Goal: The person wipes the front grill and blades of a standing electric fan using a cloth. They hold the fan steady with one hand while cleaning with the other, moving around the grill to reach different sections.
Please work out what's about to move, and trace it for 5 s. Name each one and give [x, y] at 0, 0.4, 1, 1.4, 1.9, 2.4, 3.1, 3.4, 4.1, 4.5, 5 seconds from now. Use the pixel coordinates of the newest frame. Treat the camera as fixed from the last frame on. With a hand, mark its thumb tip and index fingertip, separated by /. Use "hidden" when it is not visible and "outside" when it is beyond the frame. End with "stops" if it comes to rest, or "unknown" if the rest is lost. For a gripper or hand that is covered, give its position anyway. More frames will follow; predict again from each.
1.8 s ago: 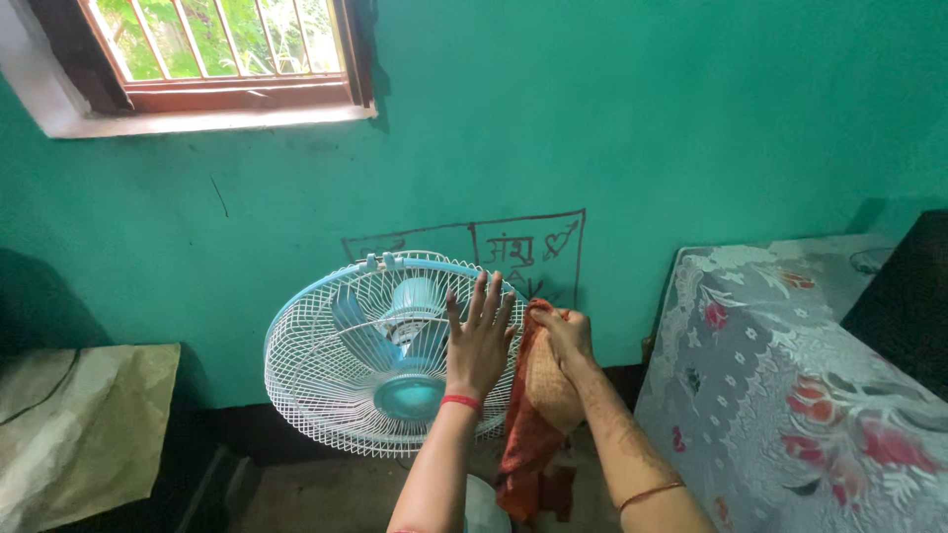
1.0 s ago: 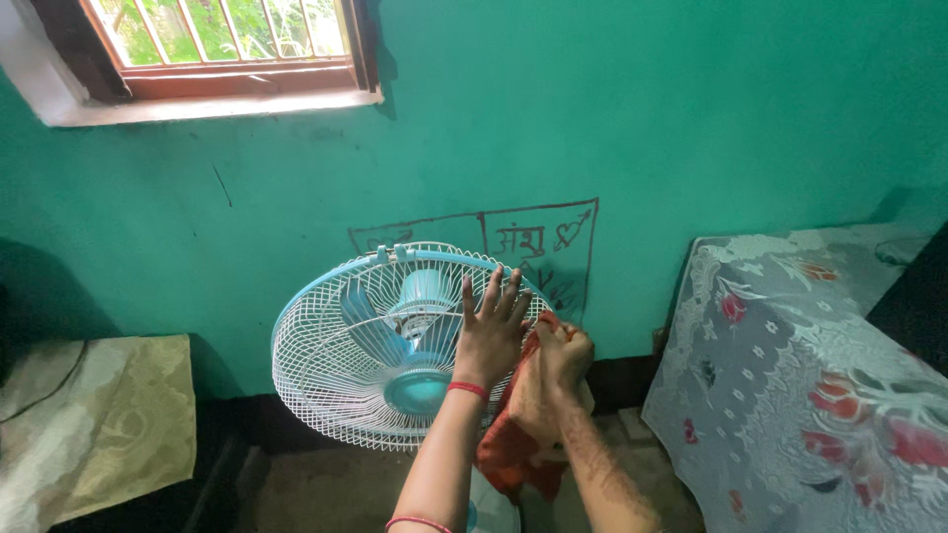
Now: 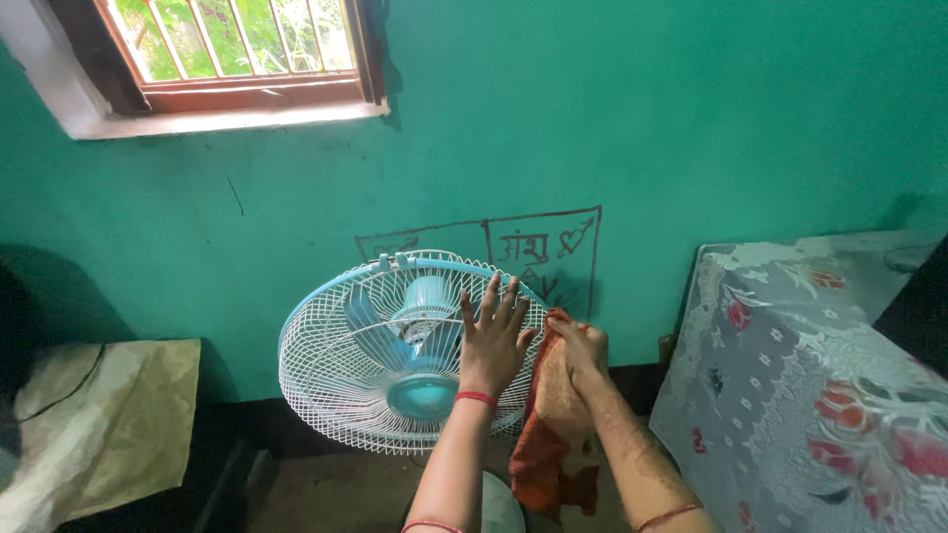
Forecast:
orange and red patterned cloth: [551, 415] [553, 416] [517, 442] [550, 427] [557, 415] [547, 426] [544, 425] [542, 425] [567, 413] [568, 415] [542, 423]
left hand: [535, 331]/[525, 297] [536, 329]/[525, 295] [535, 328]/[523, 294] [536, 333]/[527, 298] [534, 337]/[528, 303] [537, 336]/[531, 302] [556, 349]/[550, 315] [532, 338]/[527, 301] stops
right hand: [556, 321]/[555, 315] [550, 326]/[548, 324] [534, 344]/[532, 346] [555, 343]/[556, 340] [550, 321]/[558, 331] [549, 322]/[551, 338] [495, 369]/[495, 378] [570, 346]/[573, 347] [551, 322]/[567, 333] [553, 321]/[563, 336] [558, 332]/[558, 343]

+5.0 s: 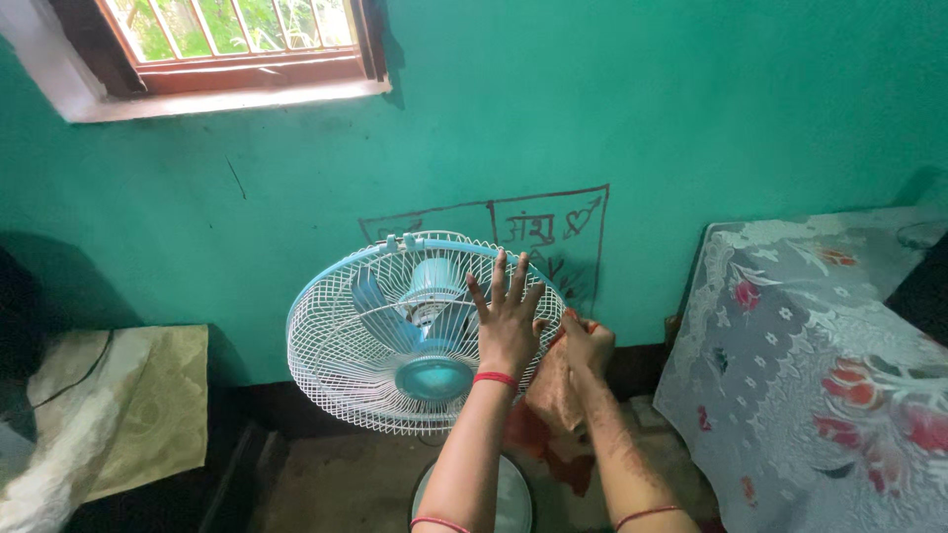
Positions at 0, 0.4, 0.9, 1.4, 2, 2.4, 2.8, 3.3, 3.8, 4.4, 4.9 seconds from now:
orange and red patterned cloth: [551, 404] [540, 402] [554, 409] [575, 403] [543, 416] [536, 422] [548, 427] [569, 421] [566, 405] [573, 402] [563, 408]
left hand: [542, 326]/[540, 285] [546, 324]/[539, 284] [540, 326]/[536, 287] [542, 324]/[539, 285] [541, 327]/[537, 286] [540, 327]/[537, 286] [539, 325]/[536, 285] [538, 327]/[534, 283] [545, 352]/[524, 299] [537, 336]/[504, 305] [540, 330]/[505, 317]
right hand: [566, 314]/[566, 325] [552, 330]/[560, 337] [576, 328]/[581, 330] [568, 313]/[576, 328] [563, 333]/[566, 345] [550, 339]/[552, 349] [553, 349]/[554, 350] [578, 339]/[581, 338] [576, 327]/[577, 323] [548, 317]/[551, 322] [544, 321]/[549, 326]

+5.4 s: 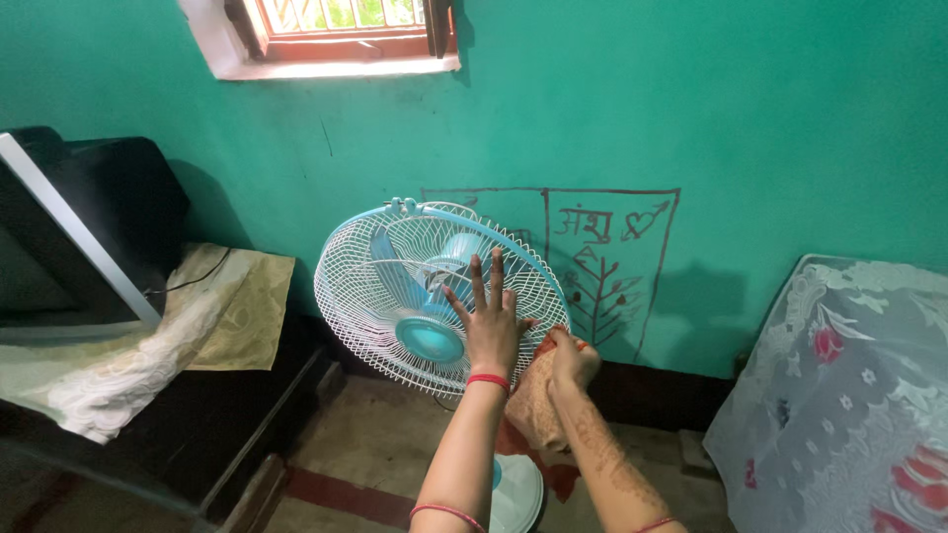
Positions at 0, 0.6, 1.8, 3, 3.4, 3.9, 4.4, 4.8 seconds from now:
orange and red patterned cloth: [536, 415] [446, 462] [548, 405] [532, 399] [525, 401] [552, 417] [556, 415] [541, 418]
left hand: [538, 322]/[506, 299] [546, 343]/[517, 308] [539, 330]/[500, 297] stops
right hand: [555, 329]/[555, 332] [490, 350]/[490, 351] [563, 324]/[564, 336] [546, 340]/[542, 342] [536, 342]/[535, 347] [570, 343]/[570, 339] [559, 333]/[563, 340] [553, 339]/[554, 339]

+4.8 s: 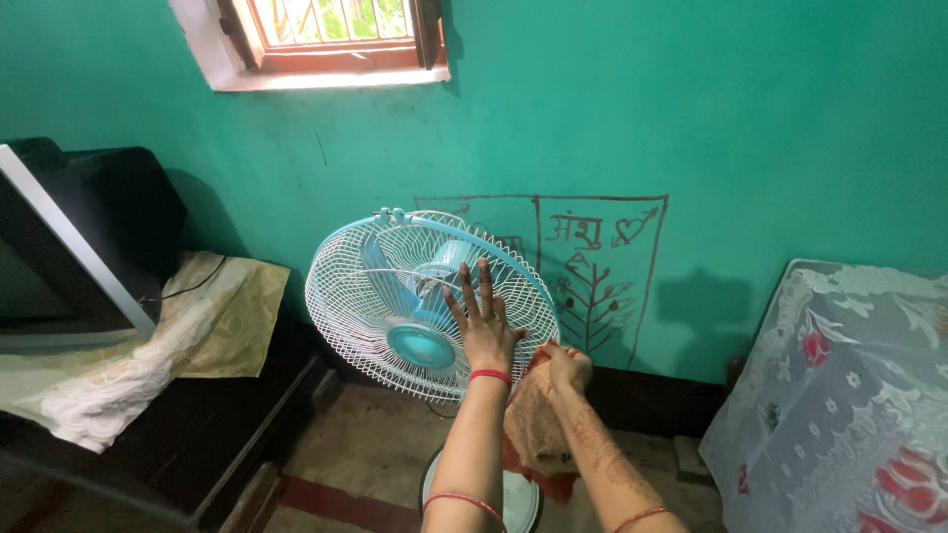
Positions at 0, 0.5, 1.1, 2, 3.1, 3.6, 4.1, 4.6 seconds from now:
orange and red patterned cloth: [535, 420] [525, 428] [523, 428] [539, 412] [517, 423] [515, 433] [542, 431] [561, 445]
left hand: [530, 331]/[489, 300] [528, 332]/[489, 294] [529, 333]/[489, 294] [527, 333]/[486, 294] [529, 337]/[491, 304] [530, 334]/[491, 283] [529, 352]/[492, 309] [548, 382]/[542, 398]
right hand: [547, 343]/[548, 343] [533, 347]/[535, 347] [554, 371]/[550, 371] [555, 345]/[566, 340] [546, 353]/[539, 359] [530, 363]/[530, 362] [588, 373]/[574, 370] [578, 373]/[577, 377]

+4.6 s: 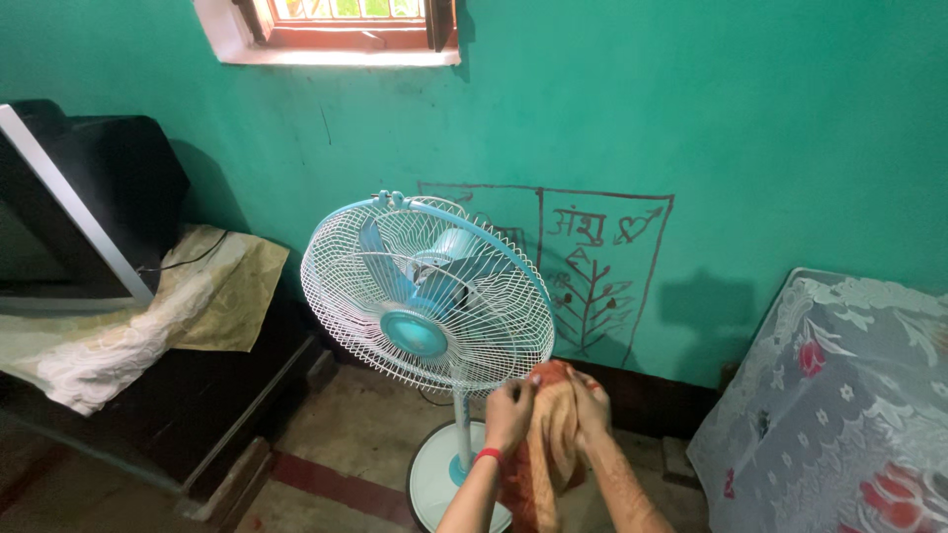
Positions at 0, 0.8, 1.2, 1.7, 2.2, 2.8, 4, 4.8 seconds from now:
orange and red patterned cloth: [547, 440] [534, 423] [521, 431] [509, 452] [494, 432] [520, 445] [553, 426] [528, 404]
left hand: [536, 376]/[530, 391] [522, 348]/[487, 347] [522, 350]/[497, 354] [514, 350]/[498, 344] [479, 342]/[459, 329] [488, 351]/[457, 328] [503, 364]/[473, 351] [515, 357]/[485, 336]
right hand: [569, 368]/[568, 372] [550, 357]/[557, 346] [541, 361]/[545, 354] [517, 361]/[511, 370] [518, 358]/[511, 350] [564, 371]/[566, 351] [572, 359]/[580, 336] [549, 351]/[556, 334]

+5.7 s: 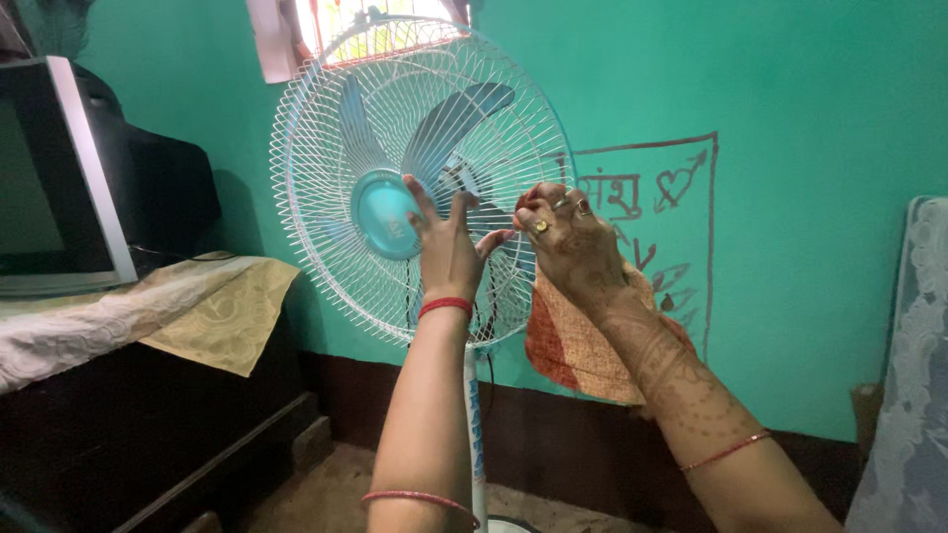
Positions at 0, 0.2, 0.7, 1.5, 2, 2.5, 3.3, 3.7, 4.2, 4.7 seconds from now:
orange and red patterned cloth: [581, 335] [577, 333] [563, 343] [563, 350] [572, 370] [557, 355] [571, 361] [566, 363] [558, 368] [553, 367]
left hand: [511, 231]/[469, 198] [509, 224]/[468, 198] [511, 220]/[467, 198] [514, 276]/[498, 231] [522, 273]/[493, 232] [519, 275]/[484, 234] [525, 276]/[484, 230] stops
right hand: [524, 222]/[524, 213] [527, 218]/[535, 209] [554, 210]/[558, 204] [539, 235]/[544, 222] [540, 229]/[528, 223] [542, 220]/[540, 217] [562, 220]/[563, 215] [535, 238]/[532, 233] [556, 228]/[557, 228] [567, 227]/[566, 221]

